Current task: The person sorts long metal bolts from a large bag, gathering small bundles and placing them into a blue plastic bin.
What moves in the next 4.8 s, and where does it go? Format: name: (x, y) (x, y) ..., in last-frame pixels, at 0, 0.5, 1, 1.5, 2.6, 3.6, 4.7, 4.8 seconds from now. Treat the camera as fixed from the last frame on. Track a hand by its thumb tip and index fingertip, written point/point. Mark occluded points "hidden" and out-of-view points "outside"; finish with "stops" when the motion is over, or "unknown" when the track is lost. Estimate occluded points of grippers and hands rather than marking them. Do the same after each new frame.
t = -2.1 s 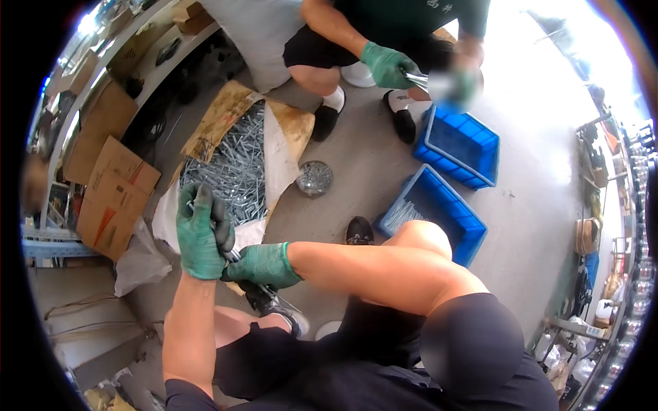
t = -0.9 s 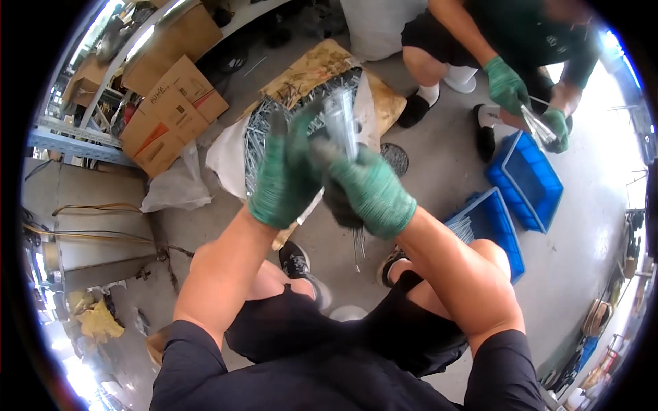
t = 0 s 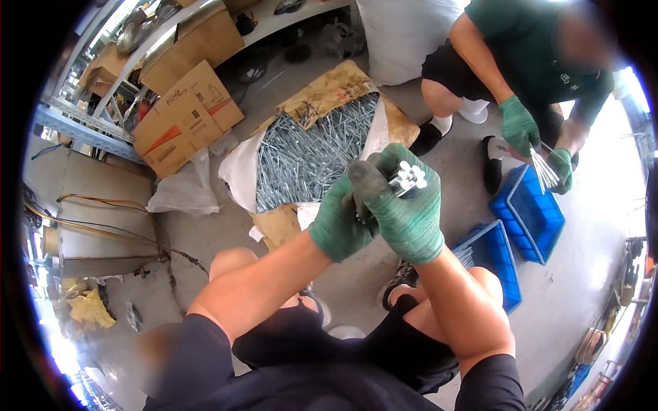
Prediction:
bundle of long metal bolts: (396, 185) (375, 227) (352, 177) (378, 203) (397, 207) (415, 213) (399, 251) (383, 231)
left hand: (354, 161)/(387, 169) (355, 167)/(398, 168) (367, 190)/(374, 178) (390, 209)/(386, 231) (402, 209)/(402, 225) (414, 221)/(412, 235) (401, 256)/(391, 273) (391, 240)/(379, 265)
right hand: (353, 168)/(367, 186) (349, 223)/(365, 214) (366, 241)/(368, 216) (399, 179)/(382, 181) (410, 198)/(411, 199) (422, 184)/(404, 183) (509, 132)/(484, 146) (483, 139)/(463, 149)

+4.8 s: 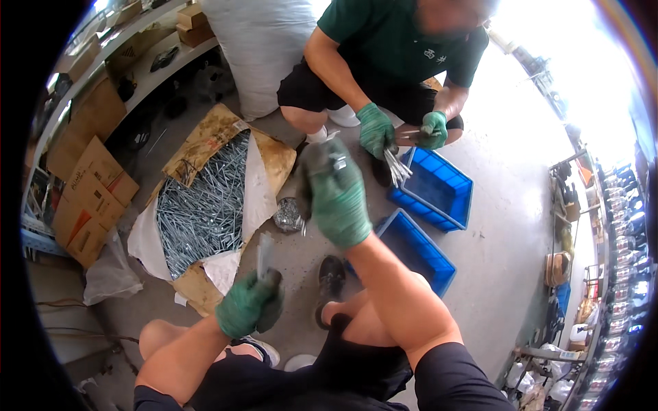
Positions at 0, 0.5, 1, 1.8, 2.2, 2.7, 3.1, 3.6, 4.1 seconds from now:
bundle of long metal bolts: (264, 265) (206, 260) (218, 280) (241, 253) (241, 276) (203, 216) (200, 213) (211, 215) (219, 220)
left hand: (273, 272)/(275, 297) (228, 250)/(236, 255) (223, 283)/(236, 307) (180, 236)/(245, 229) (224, 252)/(260, 262) (202, 226)/(218, 245) (200, 221)/(211, 243) (210, 224)/(220, 244) (219, 229)/(228, 248)
right hand: (313, 151)/(303, 167) (222, 318)/(207, 308) (207, 266)/(204, 279) (205, 235)/(220, 248) (244, 179)/(257, 231) (307, 213)/(304, 207) (291, 211)/(290, 205) (302, 206)/(299, 209) (304, 202)/(299, 205)

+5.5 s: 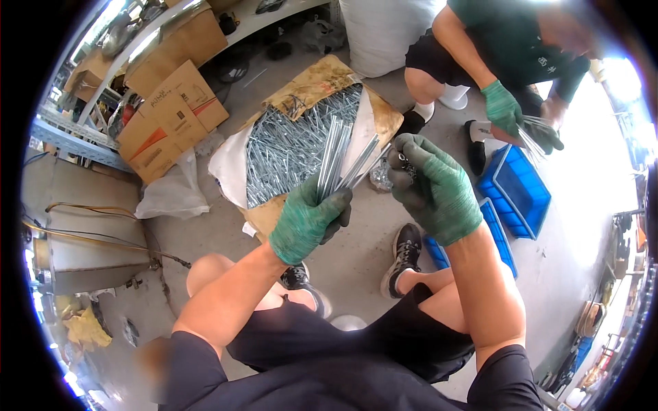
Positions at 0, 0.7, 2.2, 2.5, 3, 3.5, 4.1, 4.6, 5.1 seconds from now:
bundle of long metal bolts: (334, 170) (335, 172) (332, 182) (334, 185) (333, 185) (332, 192) (331, 188) (337, 190) (337, 191)
handful of small metal nuts: (405, 162) (405, 161) hidden hidden hidden hidden (406, 176) stops
left hand: (349, 190)/(345, 197) (347, 193)/(342, 192) (344, 207)/(340, 202) (347, 210)/(340, 209) (346, 208)/(344, 216) (351, 212)/(344, 224) (342, 204)/(342, 220) (350, 207)/(347, 216) (352, 210)/(346, 217)
right hand: (412, 148)/(399, 145) (406, 143)/(396, 140) (406, 152)/(386, 157) (401, 161)/(381, 166) (400, 156)/(386, 153) (399, 168)/(383, 168) (402, 153)/(386, 159) (404, 159)/(389, 157) (406, 159)/(390, 152)

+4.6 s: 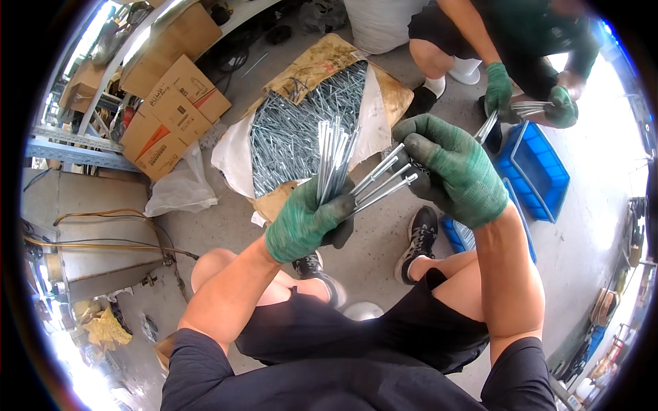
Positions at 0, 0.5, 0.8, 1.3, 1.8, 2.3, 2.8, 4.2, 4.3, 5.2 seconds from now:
bundle of long metal bolts: (338, 179) (339, 180) (339, 179) (341, 182) (345, 188) (360, 195) (352, 197) (354, 195) (355, 197) (363, 206)
left hand: (353, 198)/(352, 207) (356, 201)/(351, 207) (354, 200)/(351, 205) (355, 206)/(354, 209) (350, 206)/(358, 222) (364, 212)/(366, 229) (356, 200)/(362, 216) (363, 195)/(363, 194) (362, 198)/(361, 202) (361, 207)/(362, 219)
right hand: (413, 141)/(396, 139) (415, 141)/(397, 133) (417, 142)/(398, 135) (415, 152)/(394, 149) (420, 137)/(401, 131) (403, 151)/(388, 154) (407, 162)/(385, 167) (406, 139)/(388, 141) (405, 142)/(387, 144) (406, 157)/(389, 155)

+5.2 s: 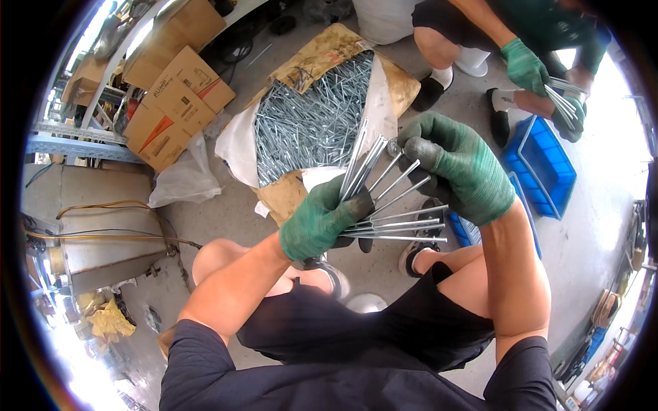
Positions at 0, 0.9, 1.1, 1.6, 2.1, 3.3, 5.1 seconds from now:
left hand: (366, 196)/(366, 209) (363, 187)/(365, 219) (363, 181)/(368, 198) (364, 191)/(373, 197) (370, 191)/(377, 189) (373, 194)/(372, 204) (365, 198)/(368, 224)
right hand: (413, 144)/(395, 143) (423, 138)/(401, 143) (423, 134)/(403, 130) (429, 130)/(407, 123) (420, 131)/(406, 128) (421, 144)/(407, 142) (428, 143)/(412, 133)

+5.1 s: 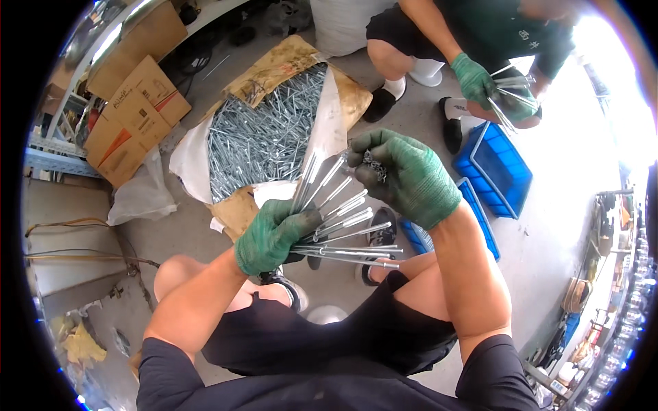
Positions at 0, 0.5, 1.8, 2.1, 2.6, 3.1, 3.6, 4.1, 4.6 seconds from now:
bundle of long metal bolts: (327, 216) (327, 211) (336, 219) (340, 218) (341, 220) (339, 218) (338, 220) (337, 216) (338, 224)
left hand: (313, 213)/(318, 238) (314, 206)/(321, 233) (328, 213)/(332, 235) (329, 213)/(331, 239) (334, 214)/(331, 243) (330, 212)/(334, 242) (328, 210)/(336, 244) (322, 203)/(337, 239) (324, 204)/(338, 245)
right hand: (375, 157)/(360, 147) (373, 151)/(357, 148) (378, 149)/(359, 146) (389, 157)/(370, 154) (379, 162)/(363, 157) (376, 159)/(363, 165) (379, 160)/(357, 153) (369, 156)/(351, 148) (366, 155)/(351, 148)

